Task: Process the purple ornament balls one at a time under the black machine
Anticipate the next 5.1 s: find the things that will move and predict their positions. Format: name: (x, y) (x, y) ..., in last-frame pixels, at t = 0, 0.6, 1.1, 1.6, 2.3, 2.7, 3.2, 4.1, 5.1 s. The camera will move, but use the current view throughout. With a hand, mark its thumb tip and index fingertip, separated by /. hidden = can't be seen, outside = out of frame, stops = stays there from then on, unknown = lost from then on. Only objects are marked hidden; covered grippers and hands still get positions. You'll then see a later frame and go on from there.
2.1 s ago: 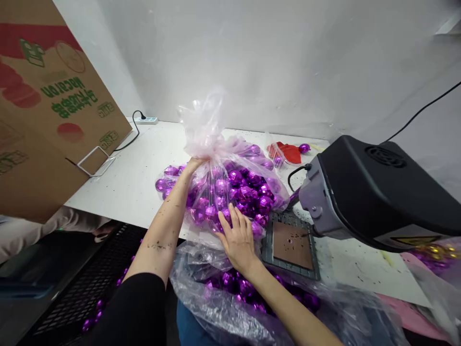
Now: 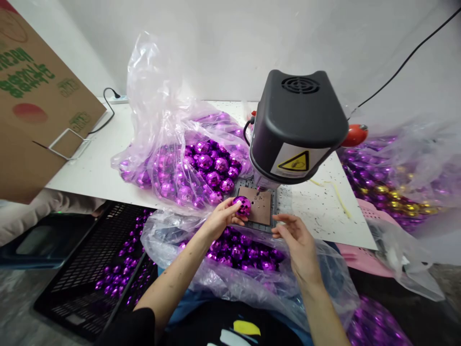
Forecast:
red-handled machine lever: (355, 135) (355, 135) (355, 135) (355, 135) (355, 135) (355, 135) (355, 135) (320, 209) (318, 219)
purple ornament ball: (243, 206) (252, 199) stops
left hand: (244, 202)/(244, 203) (258, 207)/(251, 190) (262, 208)/(258, 191) stops
right hand: (278, 223)/(278, 216) (290, 220)/(286, 218) (392, 130)/(384, 111) unknown

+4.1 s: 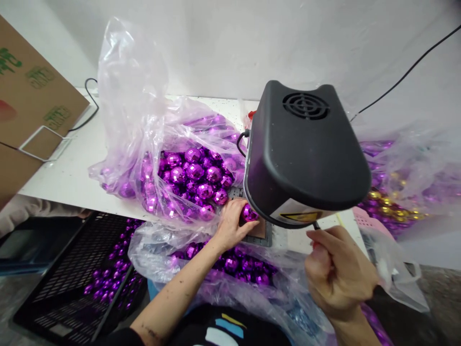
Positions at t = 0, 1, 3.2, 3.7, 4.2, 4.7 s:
red-handled machine lever: (322, 252) (319, 255) hidden hidden (375, 169) (374, 170)
purple ornament ball: hidden hidden (232, 237) (236, 209) (250, 213) (250, 213)
left hand: (256, 221)/(251, 204) (257, 222)/(252, 204) (224, 223)/(237, 224) (241, 213)/(237, 200) (256, 223)/(252, 205) (257, 224)/(254, 208)

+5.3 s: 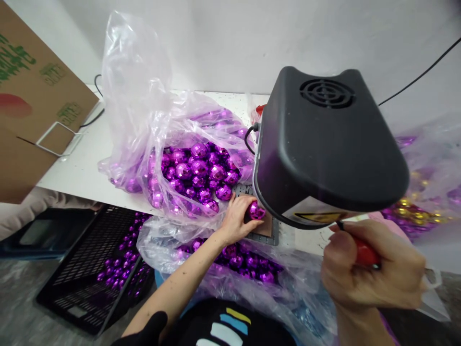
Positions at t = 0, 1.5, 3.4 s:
red-handled machine lever: (364, 253) (337, 258) (407, 199)
left hand: (263, 221)/(258, 202) (264, 222)/(258, 201) (227, 211)/(233, 197)
right hand: (332, 228)/(331, 232) (312, 235)/(311, 236) (372, 180)/(353, 187)

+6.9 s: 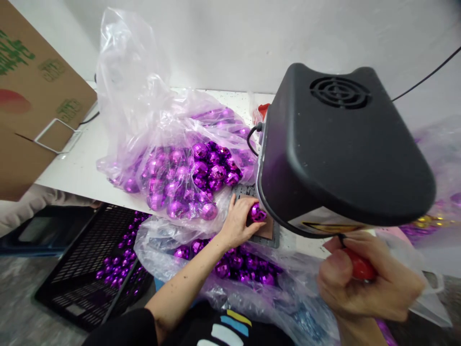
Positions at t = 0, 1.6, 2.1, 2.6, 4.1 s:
red-handled machine lever: (360, 266) (315, 252) (436, 196) (429, 189) (425, 168)
purple ornament ball: (258, 212) (256, 212) (244, 254) hidden hidden
purple ornament ball: hidden hidden (209, 211) (208, 213) (254, 212)
left hand: (263, 223)/(260, 202) (265, 224)/(259, 202) (247, 265)/(252, 236) (212, 216)/(208, 208) (255, 218)/(258, 204)
right hand: (326, 244)/(329, 247) (300, 232)/(302, 232) (393, 176)/(369, 176) (404, 173)/(369, 169) (407, 150)/(370, 165)

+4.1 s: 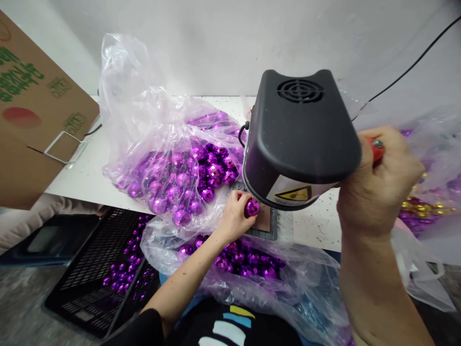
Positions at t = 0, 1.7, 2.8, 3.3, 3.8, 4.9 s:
red-handled machine lever: (375, 148) (374, 148) (328, 240) (321, 243) (296, 229) hidden
left hand: (253, 213)/(254, 200) (260, 212)/(257, 201) (261, 213)/(257, 199) (261, 213)/(256, 198) (262, 215)/(256, 200) (225, 179)/(224, 165)
right hand: (356, 134)/(339, 151) (358, 133)/(341, 151) (303, 227)/(304, 222) (300, 227)/(299, 228) (285, 216)/(286, 215) unknown

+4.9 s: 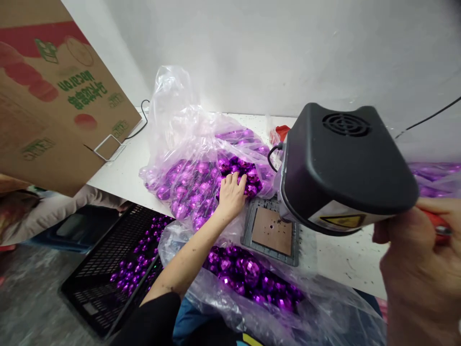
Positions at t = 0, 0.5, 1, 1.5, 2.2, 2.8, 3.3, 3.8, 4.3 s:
red-handled machine lever: hidden (440, 207) (439, 205) (440, 206) (389, 273) (365, 280) (329, 261) (442, 221) (441, 214)
purple ornament ball: hidden (263, 225) (270, 220) (275, 224) (274, 226) (276, 224) (275, 224) (271, 223) hidden
left hand: (247, 192)/(248, 178) (267, 224)/(263, 214) (274, 229)/(269, 212) (282, 234)/(280, 218) (284, 234)/(280, 221) (285, 236)/(279, 216) (285, 234)/(280, 217) (279, 233)/(273, 215) (253, 208)/(260, 197)

